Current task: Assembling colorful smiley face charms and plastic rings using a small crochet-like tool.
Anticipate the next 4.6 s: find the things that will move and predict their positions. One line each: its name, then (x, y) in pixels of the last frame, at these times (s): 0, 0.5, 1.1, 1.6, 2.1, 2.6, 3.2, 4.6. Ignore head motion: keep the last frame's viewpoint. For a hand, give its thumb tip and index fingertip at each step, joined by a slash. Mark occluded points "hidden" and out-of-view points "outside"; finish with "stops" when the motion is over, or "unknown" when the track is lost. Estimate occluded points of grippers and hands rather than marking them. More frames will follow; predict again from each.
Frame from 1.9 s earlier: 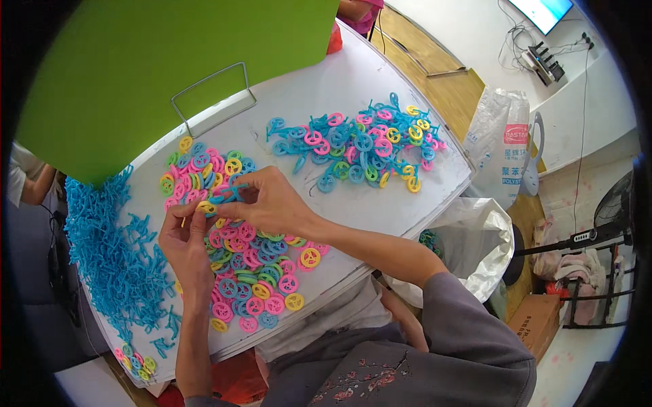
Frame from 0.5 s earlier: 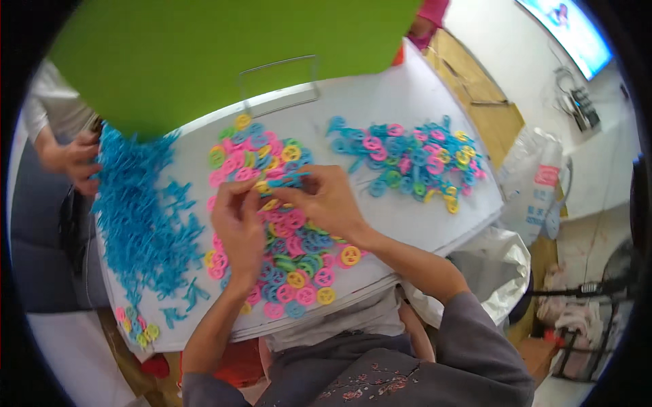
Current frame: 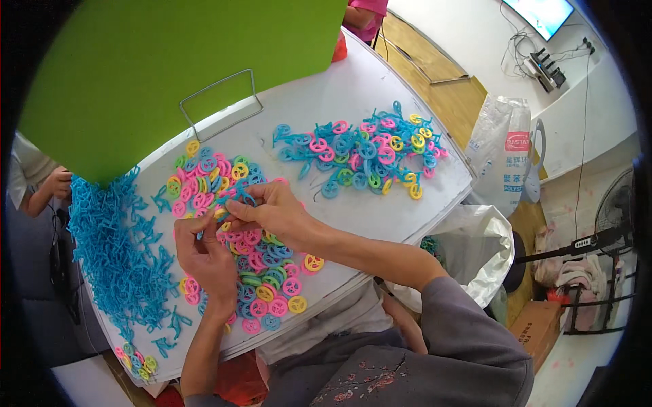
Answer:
blue plastic toy bicycle frame: (235, 197) (232, 198) (248, 180) (247, 198) (239, 180) (246, 178) (244, 191) (241, 197)
yellow plastic wheel: (220, 213) (215, 214) (222, 196) (221, 209) (239, 205) (255, 201) hidden (255, 221)
yellow plastic wheel: hidden hidden hidden hidden hidden (193, 218) (219, 208) (218, 202)
left hand: (209, 220)/(210, 220) (208, 216)/(209, 215) (218, 208)/(207, 184) (222, 215)/(213, 196) (235, 222)/(237, 213) (194, 219)/(185, 217) (218, 206)/(215, 205) (209, 204)/(211, 195)
right hand: (227, 204)/(231, 212) (225, 209)/(230, 210) (239, 196)/(237, 191) (240, 203)/(232, 192) (243, 183)/(233, 186) (241, 181)/(239, 187) (238, 203)/(238, 201) (241, 209)/(237, 191)

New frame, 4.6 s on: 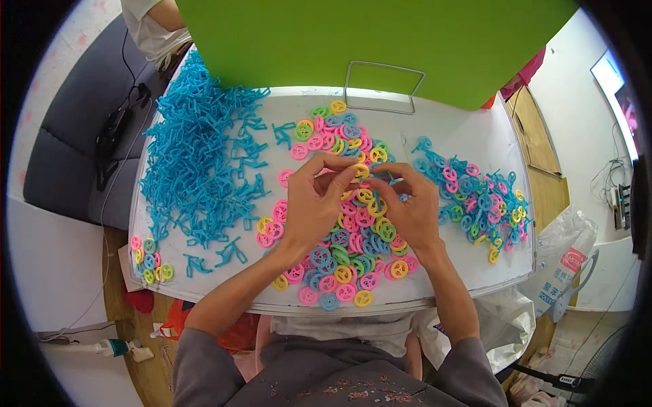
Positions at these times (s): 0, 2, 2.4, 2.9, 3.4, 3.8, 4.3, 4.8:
blue plastic toy bicycle frame: (377, 179) hidden hidden hidden hidden hidden hidden (352, 176)
yellow plastic wheel: (360, 171) (367, 190) (364, 202) (362, 214) (361, 209) (360, 206) (348, 186) (336, 166)
left hand: (351, 169)/(355, 162) (351, 188)/(362, 191) (352, 214)/(358, 206) (349, 229)/(364, 223) (351, 224)/(361, 221) (350, 224)/(364, 221) (351, 200)/(364, 203) (326, 164)/(325, 150)
right hand: (370, 189)/(376, 171) (375, 202)/(378, 182) (376, 201)/(379, 187) (369, 217)/(371, 201) (376, 213)/(376, 204) (371, 216)/(371, 207) (374, 197)/(371, 194) (361, 196)/(362, 172)

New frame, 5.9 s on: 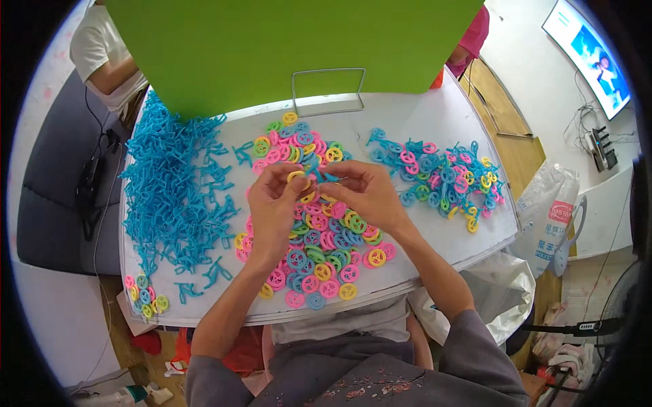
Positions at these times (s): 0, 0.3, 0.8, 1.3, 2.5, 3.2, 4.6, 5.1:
blue plastic toy bicycle frame: (318, 174) (444, 135) (448, 148) (451, 159) stops
yellow plastic wheel: (298, 180) (432, 143) (439, 146) (444, 149) stops
blue plastic toy bicycle frame: hidden hidden (220, 165) hidden (351, 161) (336, 172) (325, 185) (339, 177)
yellow plastic wheel: hidden hidden hidden hidden (321, 181) (312, 180) (300, 185) (315, 179)
left hand: (301, 174)/(297, 165) (227, 161)/(222, 143) (221, 167)/(221, 157) (295, 187)/(307, 182) (315, 180)/(316, 170) (306, 176)/(309, 168) (302, 184)/(301, 183) (305, 176)/(304, 172)
right hand: (331, 186)/(326, 169) (447, 146)/(446, 136) (408, 152)/(409, 132) (314, 189)/(310, 172) (351, 164)/(353, 154) (329, 183)/(335, 171) (322, 196)/(326, 185) (330, 191)/(354, 198)

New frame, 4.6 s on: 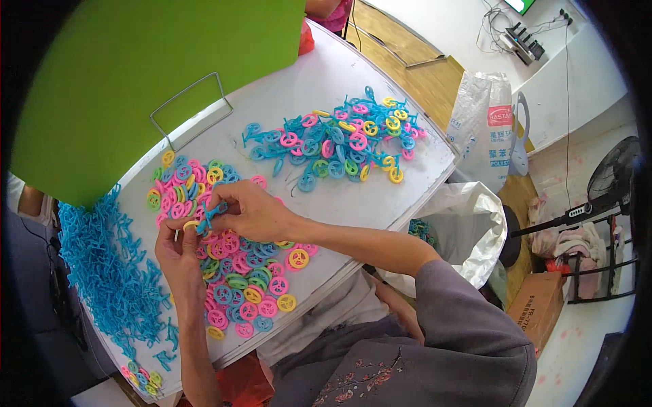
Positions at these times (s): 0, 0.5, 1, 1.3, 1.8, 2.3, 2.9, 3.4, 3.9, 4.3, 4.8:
blue plastic toy bicycle frame: (211, 215) (217, 202) (220, 199) (218, 200) (217, 195) (224, 178) (221, 188) (216, 197) (214, 205) (209, 212) (209, 212)
yellow plastic wheel: (192, 226) (198, 215) (205, 221) (202, 221) (201, 220) (208, 218) (203, 215) (193, 216) (194, 219) (191, 225) (190, 225)
left hand: (192, 224)/(191, 224) (187, 218)/(186, 214) (198, 227)/(193, 229) (194, 222)/(190, 222) (200, 221)/(192, 212) (210, 228)/(203, 214) (193, 214)/(197, 200) (188, 219)/(186, 206) (195, 220)/(193, 209) (194, 226)/(189, 217) (194, 228)/(190, 218)
right hand: (213, 227)/(212, 214) (214, 220)/(242, 215) (214, 214)/(219, 216) (215, 214)/(221, 211) (213, 199)/(207, 186) (226, 184)/(217, 174) (217, 196)/(212, 189) (207, 209)/(207, 196) (205, 218)/(207, 204) (203, 227)/(204, 210) (204, 227)/(206, 211)

